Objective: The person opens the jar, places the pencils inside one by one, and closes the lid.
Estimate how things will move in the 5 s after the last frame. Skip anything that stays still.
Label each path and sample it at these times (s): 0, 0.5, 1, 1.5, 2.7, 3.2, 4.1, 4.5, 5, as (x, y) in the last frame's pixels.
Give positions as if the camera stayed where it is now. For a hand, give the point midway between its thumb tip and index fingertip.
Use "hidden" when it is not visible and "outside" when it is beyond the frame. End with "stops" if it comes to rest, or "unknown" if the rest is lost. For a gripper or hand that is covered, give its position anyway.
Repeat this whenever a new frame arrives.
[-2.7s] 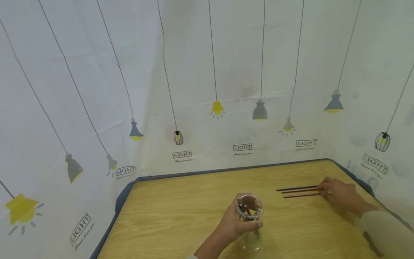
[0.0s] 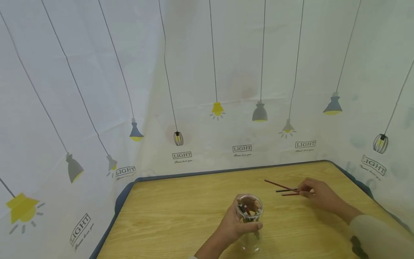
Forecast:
red pencil: (287, 188) (270, 176) (256, 167) (249, 160) (241, 164) (239, 167) hidden hidden hidden
right hand: (294, 190) (275, 183) (260, 178) (250, 177) (242, 180) (241, 182) (246, 178) (246, 180) (252, 181)

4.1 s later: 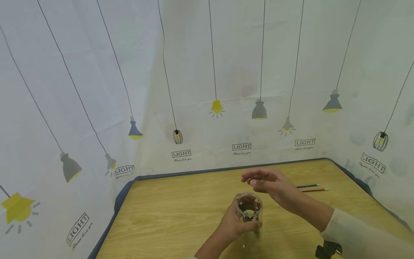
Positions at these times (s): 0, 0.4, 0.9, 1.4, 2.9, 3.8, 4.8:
red pencil: (306, 191) (306, 191) (306, 191) (306, 191) (306, 191) (303, 163) (293, 128)
right hand: (245, 177) (246, 179) (252, 180) (262, 184) (307, 188) (309, 190) (292, 183)

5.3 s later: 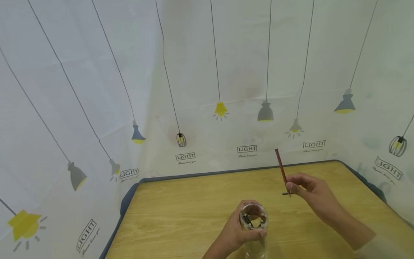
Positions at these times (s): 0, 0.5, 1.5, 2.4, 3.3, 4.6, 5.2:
red pencil: (283, 172) (256, 176) (234, 180) hidden hidden hidden hidden
right hand: (283, 181) (263, 183) (248, 187) (247, 181) (251, 184) (264, 187) (295, 184)

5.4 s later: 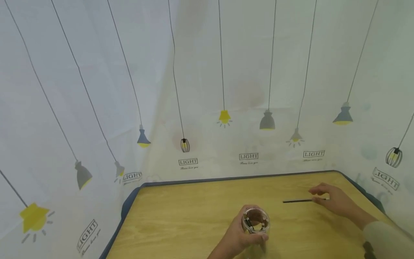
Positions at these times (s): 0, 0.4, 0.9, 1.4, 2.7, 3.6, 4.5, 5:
black pencil: (305, 200) (305, 200) (307, 201) (306, 199) (276, 179) (253, 172) (248, 168) (248, 167)
right hand: (305, 192) (311, 196) (315, 201) (314, 200) (279, 186) (259, 184) (252, 184) (251, 183)

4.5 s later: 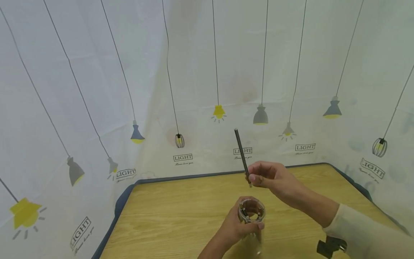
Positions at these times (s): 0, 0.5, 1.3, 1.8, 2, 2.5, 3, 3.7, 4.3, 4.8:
black pencil: (243, 158) (243, 158) (241, 163) (243, 197) hidden hidden hidden hidden hidden hidden
translucent round jar lid: hidden hidden hidden hidden hidden hidden hidden (369, 230) (365, 223) (361, 221)
right hand: (247, 176) (246, 175) (245, 179) (246, 181) (250, 174) (259, 165) (272, 163) (322, 199) (348, 221) unknown

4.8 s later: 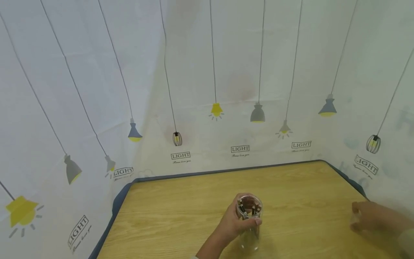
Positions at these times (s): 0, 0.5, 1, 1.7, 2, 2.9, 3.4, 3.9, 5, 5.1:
translucent round jar lid: (355, 216) (350, 213) (323, 191) (283, 185) (270, 186) (251, 195) (249, 196) (250, 200) stops

